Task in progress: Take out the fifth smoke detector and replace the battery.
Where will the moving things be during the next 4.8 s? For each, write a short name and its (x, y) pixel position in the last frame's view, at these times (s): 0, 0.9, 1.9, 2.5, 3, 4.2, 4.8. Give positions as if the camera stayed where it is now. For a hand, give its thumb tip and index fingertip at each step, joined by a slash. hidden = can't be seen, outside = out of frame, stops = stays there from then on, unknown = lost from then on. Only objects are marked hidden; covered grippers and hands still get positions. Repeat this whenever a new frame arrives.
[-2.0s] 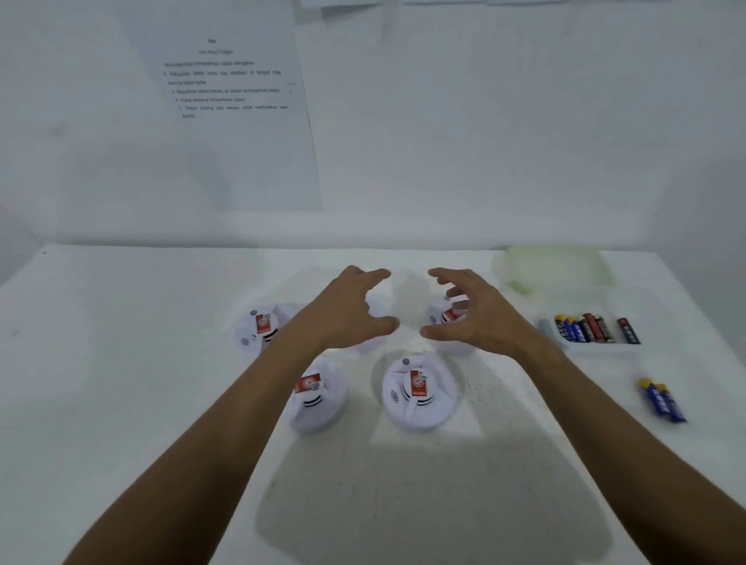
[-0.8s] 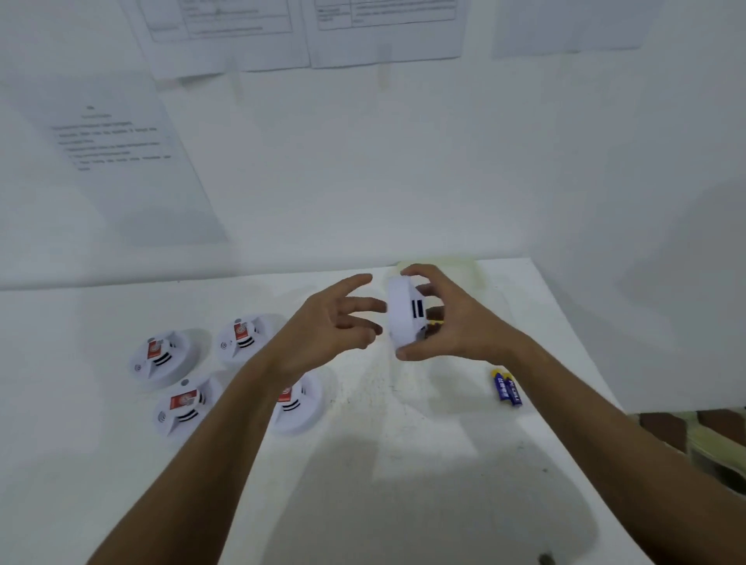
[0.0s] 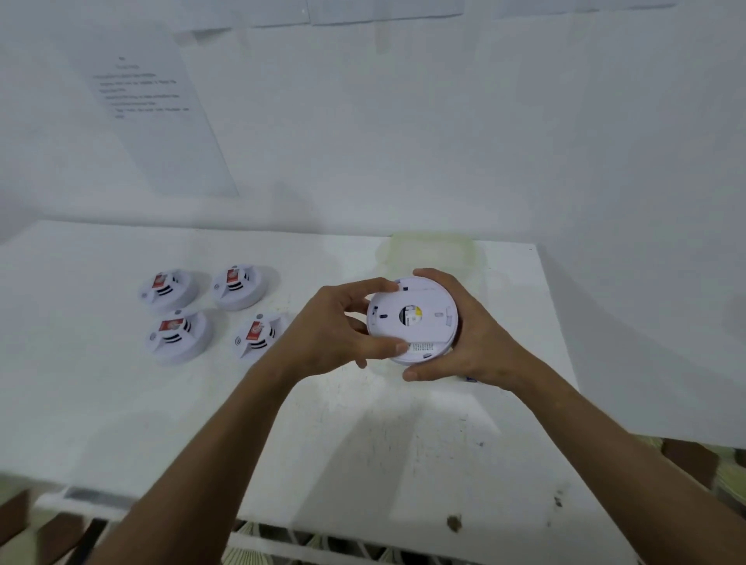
white round smoke detector: (413, 320) (391, 322) (420, 320) (408, 330) (411, 333) (527, 308) (534, 312)
white mounting plate: (411, 316) (388, 311) (343, 368) stops
blue and yellow battery: hidden hidden (393, 319) (382, 326) (387, 330) (449, 272) (460, 304)
black battery: hidden hidden (406, 318) (394, 330) (399, 333) (514, 302) (521, 306)
left hand: (402, 347)/(402, 292) (383, 336)/(371, 281) (354, 353)/(335, 311) (387, 346)/(390, 303) (391, 354)/(400, 303) (447, 263)/(443, 258) (457, 289)/(452, 288)
right hand: (409, 376)/(408, 282) (389, 372)/(389, 288) (418, 372)/(417, 291) (409, 381)/(396, 297) (415, 378)/(398, 301) (513, 352)/(527, 279) (519, 355)/(533, 284)

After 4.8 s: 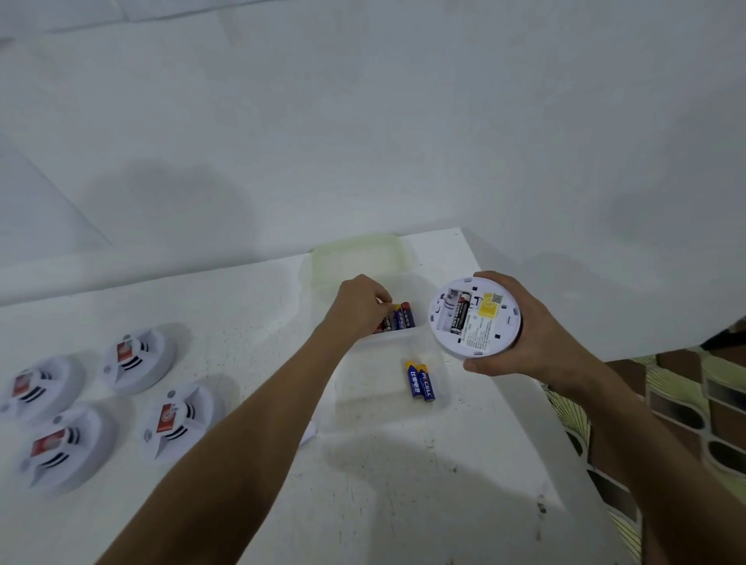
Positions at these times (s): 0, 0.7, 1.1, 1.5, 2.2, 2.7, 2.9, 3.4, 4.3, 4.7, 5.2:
white round smoke detector: (474, 317) (456, 317) (446, 324) (442, 317) (473, 322) (490, 349) (501, 378) (516, 412) (490, 398) (507, 398) (502, 391)
black battery: (460, 313) (441, 314) (431, 320) (424, 311) (390, 319) stops
blue and yellow battery: (413, 380) (413, 380) (413, 380) (413, 380) (413, 380) (413, 380) (413, 380) (411, 379) (466, 367) (479, 378) (484, 383)
left hand: (392, 301)/(388, 299) (437, 322)/(442, 290) (434, 339)/(428, 304) (437, 299)/(416, 290) (400, 301)/(383, 297) (407, 333)/(396, 332) (418, 374)/(408, 362) (413, 375)/(407, 356) (467, 372)/(471, 339) (478, 404)/(484, 348) (482, 427)/(490, 356)
right hand: (470, 369)/(467, 286) (452, 368)/(444, 277) (442, 370)/(430, 286) (434, 363)/(425, 278) (466, 370)/(462, 289) (480, 400)/(478, 312) (494, 434)/(491, 340) (514, 472)/(505, 370) (482, 455)/(472, 353) (496, 445)/(489, 340) (497, 444)/(483, 349)

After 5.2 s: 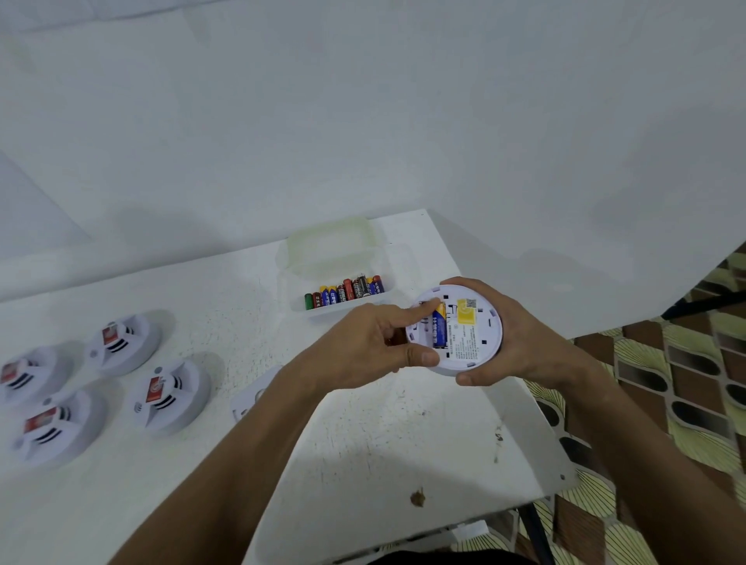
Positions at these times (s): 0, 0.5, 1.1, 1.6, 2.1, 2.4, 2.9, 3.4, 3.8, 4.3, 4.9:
white round smoke detector: (455, 330) (467, 320) (473, 344) (440, 334) (393, 331) (364, 334) (336, 340) (347, 329) (346, 335) (333, 350) (339, 344)
blue and yellow battery: (439, 325) (453, 316) (459, 339) (425, 330) (377, 329) (349, 332) (321, 339) (333, 328) (331, 334) (318, 352) (323, 347)
blue and yellow battery: (396, 343) (396, 343) (396, 344) (385, 288) (361, 331) (336, 335) (305, 345) (319, 333) (319, 337) (304, 353) (311, 350)
left hand: (436, 355)/(443, 300) (389, 299)/(391, 286) (396, 333)/(393, 330) (385, 286)/(380, 270) (365, 339)/(356, 325) (339, 355)/(327, 335) (317, 359)/(290, 316) (310, 346)/(310, 335) (316, 358)/(312, 342) (313, 365)/(286, 335) (284, 409)/(245, 384)
right hand: (452, 374)/(438, 297) (466, 366)/(454, 288) (473, 391)/(461, 312) (443, 384)/(427, 302) (400, 383)/(375, 299) (375, 387)/(343, 303) (349, 392)/(316, 310) (356, 378)/(328, 301) (360, 385)/(328, 307) (348, 401)/(314, 321) (359, 397)/(318, 318)

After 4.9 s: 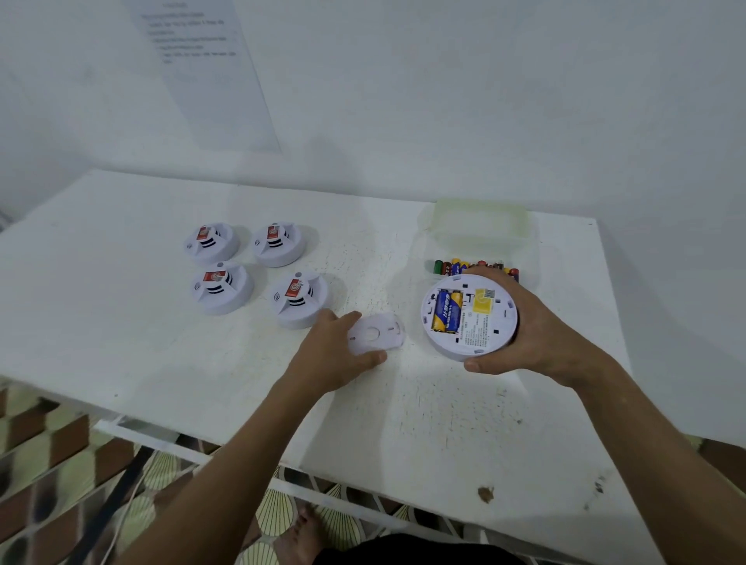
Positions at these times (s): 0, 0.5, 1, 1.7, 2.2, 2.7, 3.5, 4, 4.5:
white round smoke detector: (470, 317) (465, 322) (471, 328) (468, 334) (472, 335) (472, 342) (454, 319) (432, 316) (376, 289)
white mounting plate: (373, 334) (386, 292) (473, 321) (467, 328) (474, 327) (473, 335) hidden hidden hidden
left hand: (386, 352)/(359, 316) (405, 316)/(368, 286) (477, 351)/(460, 292) (449, 359)/(453, 302) (461, 360)/(463, 298) (451, 362)/(465, 301) (437, 374)/(438, 283) (421, 360)/(419, 275) (360, 331)/(371, 254)
right hand: (471, 373)/(457, 284) (464, 379)/(453, 289) (467, 381)/(460, 293) (472, 390)/(450, 294) (476, 390)/(453, 295) (478, 401)/(449, 299) (450, 375)/(448, 277) (434, 376)/(432, 270) (372, 346)/(384, 248)

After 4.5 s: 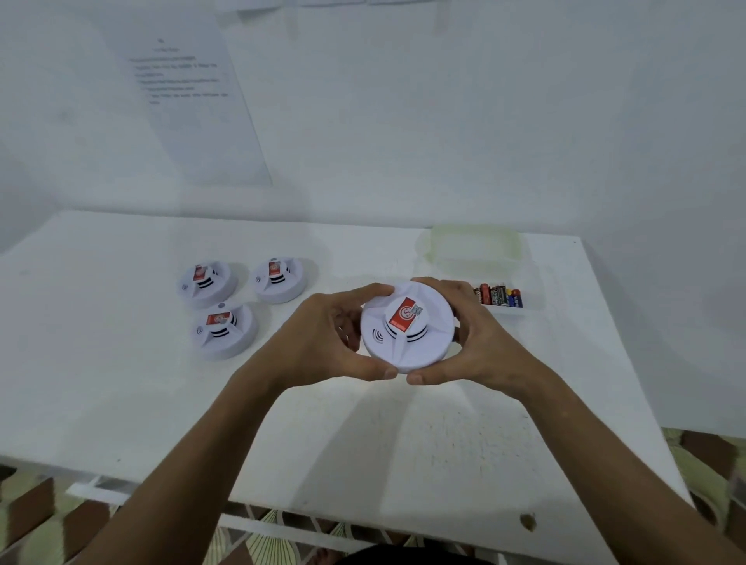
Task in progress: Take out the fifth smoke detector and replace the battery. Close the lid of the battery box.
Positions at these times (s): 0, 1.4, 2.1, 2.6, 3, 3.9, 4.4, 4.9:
white round smoke detector: (407, 326) (333, 322) (324, 311) (333, 302) (339, 296) (352, 269) (356, 282) (355, 282)
left hand: (396, 370)/(398, 291) (299, 353)/(318, 285) (289, 337)/(305, 273) (303, 327)/(318, 266) (312, 319)/(327, 261) (336, 292)/(344, 251) (341, 305)/(341, 283) (415, 235)/(408, 208)
right hand: (410, 384)/(409, 284) (319, 368)/(336, 286) (310, 357)/(331, 273) (323, 346)/(335, 267) (330, 335)/(341, 263) (338, 304)/(359, 250) (343, 312)/(363, 281) (428, 246)/(441, 209)

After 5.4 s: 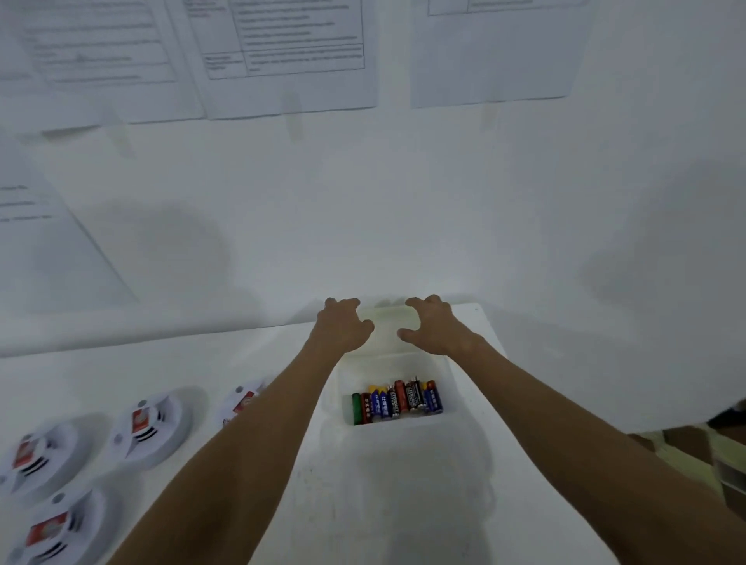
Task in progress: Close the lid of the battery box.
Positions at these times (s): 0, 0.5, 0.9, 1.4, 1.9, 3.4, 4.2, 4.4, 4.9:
translucent green-rimmed box lid: (388, 324) (380, 312) (408, 404) (417, 483) (428, 518) (425, 509) (424, 517) stops
left hand: (369, 320)/(354, 299) (361, 315)/(328, 293) (383, 415)/(347, 376) (391, 495)/(337, 456) (397, 529)/(336, 479) outside/(398, 445) outside/(369, 451) outside/(364, 450) (380, 407)/(361, 374)
right hand: (398, 330)/(409, 301) (397, 319)/(413, 285) (433, 421)/(457, 352) (443, 500)/(473, 422) (473, 534)/(489, 464) outside/(428, 435) outside/(434, 434) outside/(436, 434) (433, 417)/(427, 372)

